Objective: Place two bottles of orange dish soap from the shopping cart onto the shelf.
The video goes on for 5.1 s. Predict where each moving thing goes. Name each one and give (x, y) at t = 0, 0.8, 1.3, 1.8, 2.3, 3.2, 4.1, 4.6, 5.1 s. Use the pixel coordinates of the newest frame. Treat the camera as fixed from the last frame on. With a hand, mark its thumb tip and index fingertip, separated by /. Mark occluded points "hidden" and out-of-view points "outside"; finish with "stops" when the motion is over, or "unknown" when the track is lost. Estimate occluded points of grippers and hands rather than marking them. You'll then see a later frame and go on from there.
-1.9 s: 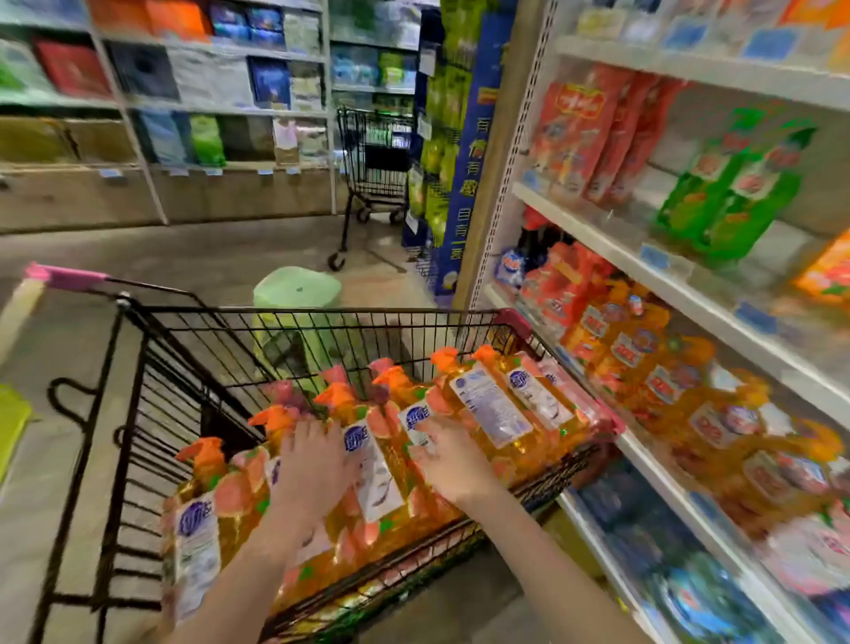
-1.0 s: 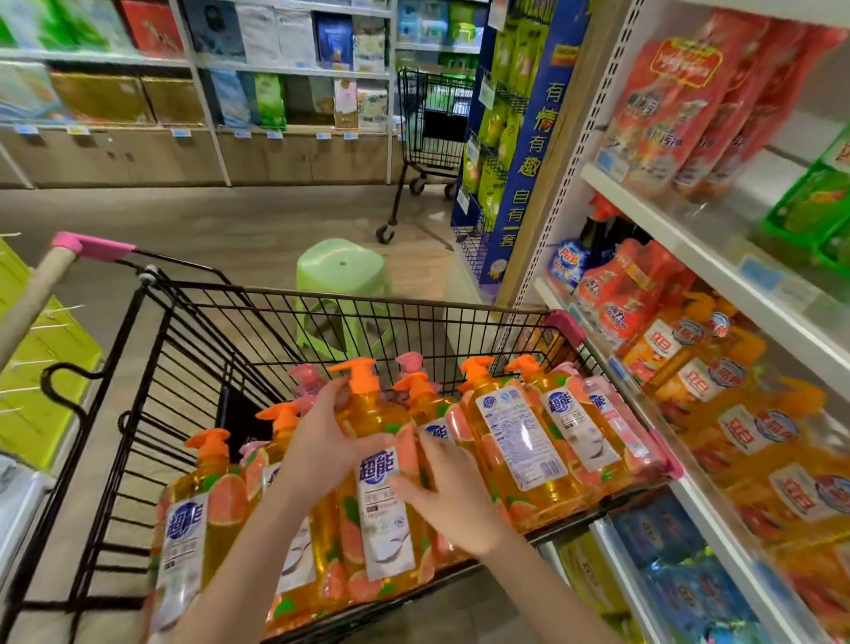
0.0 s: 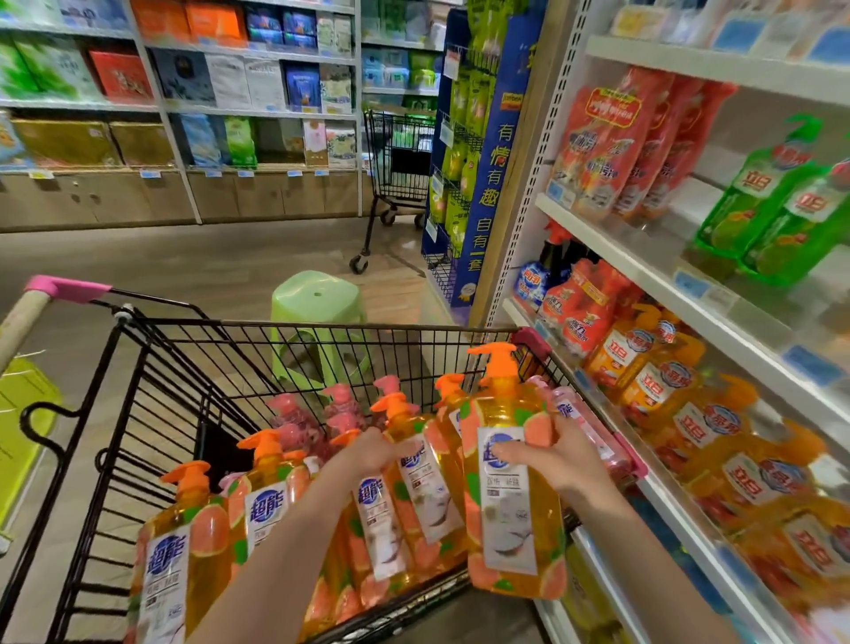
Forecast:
orange dish soap pump bottle: (511, 485) (520, 514) (559, 605) outside hidden hidden hidden hidden hidden
orange dish soap pump bottle: (425, 481) (429, 484) (448, 521) outside hidden hidden hidden hidden hidden
left hand: (426, 445)/(406, 466) (438, 460)/(398, 424) (473, 543)/(449, 425) outside unknown
right hand: (491, 450)/(513, 431) (506, 476)/(525, 463) (547, 581)/(601, 549) outside unknown

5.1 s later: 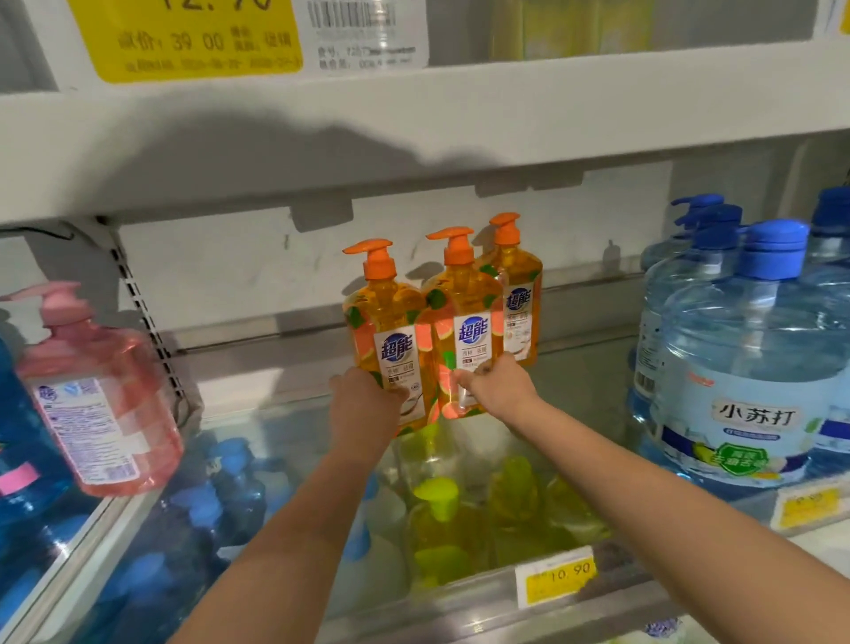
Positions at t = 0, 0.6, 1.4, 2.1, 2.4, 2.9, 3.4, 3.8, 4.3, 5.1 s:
orange dish soap pump bottle: (466, 332) (452, 316) (450, 314) (409, 296) (409, 296) hidden hidden hidden hidden hidden
orange dish soap pump bottle: (393, 345) (386, 325) (384, 324) (376, 356) (376, 356) (376, 356) hidden hidden hidden hidden
left hand: (405, 388)/(385, 377) (398, 366)/(379, 354) (407, 379)/(379, 343) (259, 549)/(269, 568) unknown
right hand: (452, 374)/(477, 372) (427, 351)/(476, 330) (433, 364)/(449, 346) (381, 502)/(374, 500) unknown

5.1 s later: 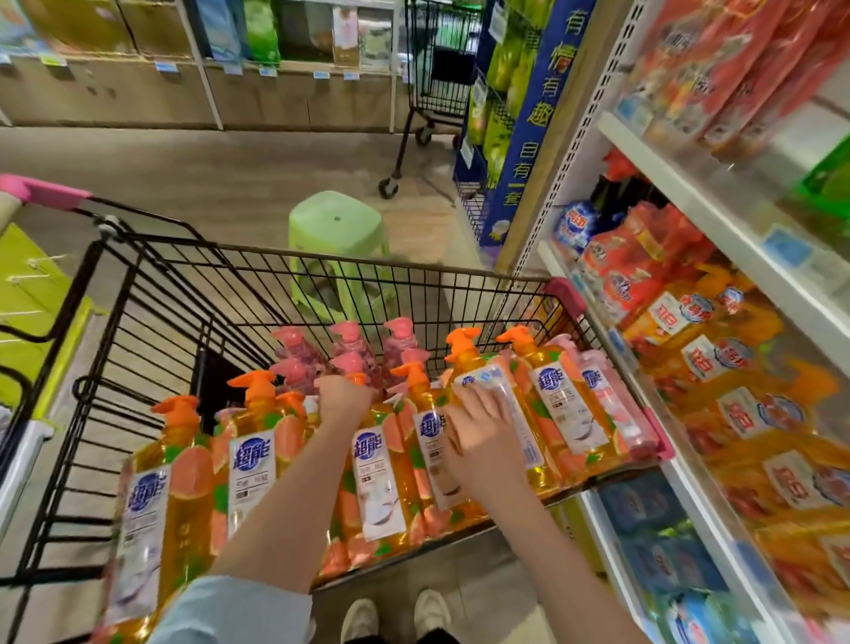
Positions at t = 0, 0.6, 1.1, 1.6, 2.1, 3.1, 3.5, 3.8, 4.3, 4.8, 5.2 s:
orange dish soap pump bottle: (375, 475) (376, 471) (361, 466) (361, 461) (367, 440) (469, 441) outside outside hidden hidden hidden
orange dish soap pump bottle: (258, 465) (258, 465) (259, 497) (266, 494) (286, 486) (317, 394) outside outside outside hidden hidden
left hand: (369, 390)/(325, 388) (386, 384)/(333, 344) (251, 386)/(245, 407) (287, 443)/(259, 438) (296, 427)/(261, 402) (360, 384)/(295, 251) (664, 630)/(649, 363) outside outside unknown
right hand: (445, 439)/(443, 418) (376, 457)/(393, 385) (346, 459)/(366, 397) (349, 451)/(376, 391) (355, 430)/(387, 380) (462, 404)/(508, 372) (733, 603)/(823, 566) outside unknown

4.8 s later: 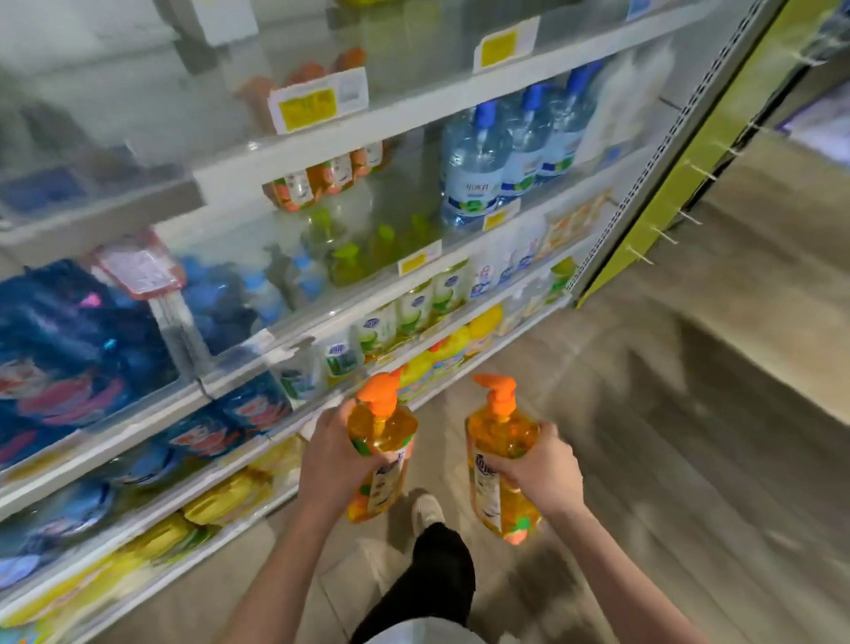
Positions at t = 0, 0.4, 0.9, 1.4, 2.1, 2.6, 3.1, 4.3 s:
orange dish soap pump bottle: (503, 465) (491, 312) (432, 207) (381, 200) (372, 185) (357, 166) (346, 158) (362, 171)
orange dish soap pump bottle: (380, 451) (401, 297) (384, 228) (329, 215) (328, 204) (318, 187) (306, 175) (325, 187)
left hand: (400, 454)/(362, 401) (408, 356)/(370, 305) (378, 271)/(333, 224) (328, 215)/(284, 188) (339, 239)/(306, 224) (326, 216)/(307, 207) (315, 205)/(295, 200) (297, 357)/(303, 361)
right hand: (480, 459)/(529, 436) (478, 339)/(506, 304) (433, 240)/(446, 180) (381, 208)/(383, 161) (375, 223)/(386, 195) (364, 198)/(374, 181) (350, 184)/(355, 175) (357, 323)/(351, 324)

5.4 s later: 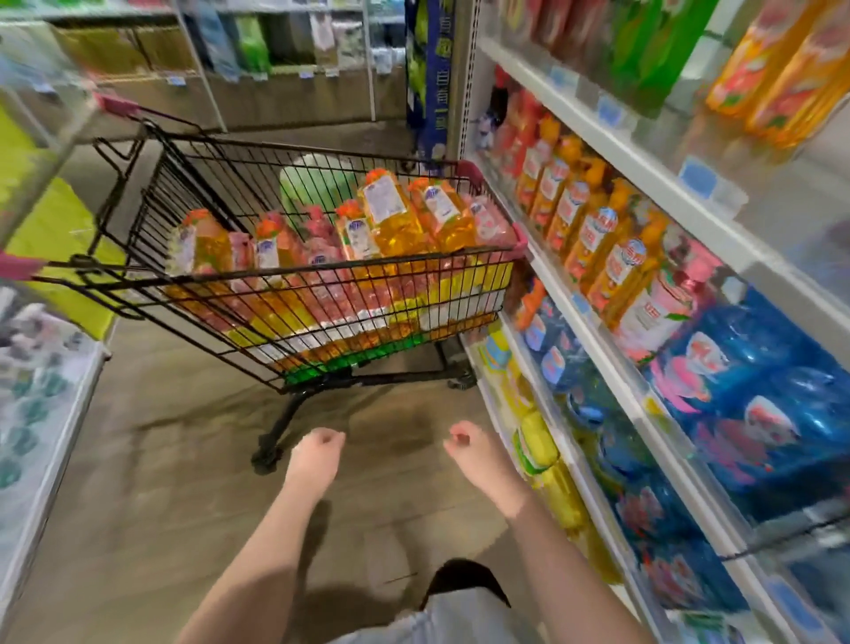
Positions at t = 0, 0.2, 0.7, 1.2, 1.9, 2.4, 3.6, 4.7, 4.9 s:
orange dish soap pump bottle: (197, 250) (197, 250) (197, 250) (202, 250) (285, 167) (319, 201) (313, 197) (454, 502) outside
orange dish soap pump bottle: (275, 255) (275, 255) (275, 255) (275, 255) (275, 255) (267, 256) (243, 199) (417, 391) (473, 517)
left hand: (340, 434)/(340, 439) (305, 334)/(303, 330) (244, 197)/(245, 195) (226, 248)/(167, 244) (297, 197)/(267, 177) (297, 232)/(284, 248) (267, 212)/(243, 186) (428, 418)/(452, 350) (477, 550)/(511, 476)
right hand: (447, 446)/(448, 437) (404, 353)/(406, 342) (315, 257)/(313, 256) (286, 258)/(293, 255) (270, 173)/(294, 171) (299, 191)/(338, 185) (296, 196)/(328, 184) (438, 480)/(499, 501) outside

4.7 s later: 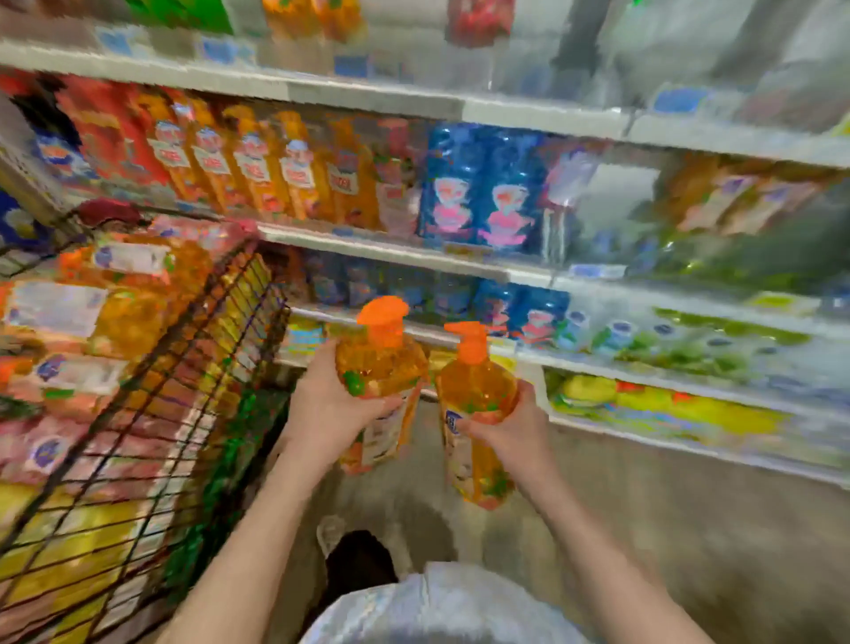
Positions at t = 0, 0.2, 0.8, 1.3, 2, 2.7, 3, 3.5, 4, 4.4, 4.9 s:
orange dish soap pump bottle: (475, 422) (601, 488) (801, 517) outside outside (845, 245) (841, 231) (842, 207) (843, 201) (847, 194) (849, 194)
orange dish soap pump bottle: (380, 392) (487, 412) (658, 412) (840, 301) (772, 239) (752, 233) (741, 222) (737, 215) (730, 205) stops
left hand: (407, 400)/(353, 340) (516, 425)/(475, 367) (702, 420)/(675, 368) outside (791, 258)/(766, 212) (777, 254)/(745, 223) (747, 245)/(734, 218) (741, 236)/(730, 211) (734, 225)/(718, 200) (732, 225)/(719, 206) (731, 223)/(716, 208)
right hand: (452, 427)/(493, 385) (574, 480)/(617, 463) (783, 492)/(841, 518) outside (836, 253)/outside (814, 256)/outside (815, 245)/outside (814, 225)/(845, 221) (807, 222)/(821, 217) (792, 216)/(810, 203) (781, 230)/(788, 220)

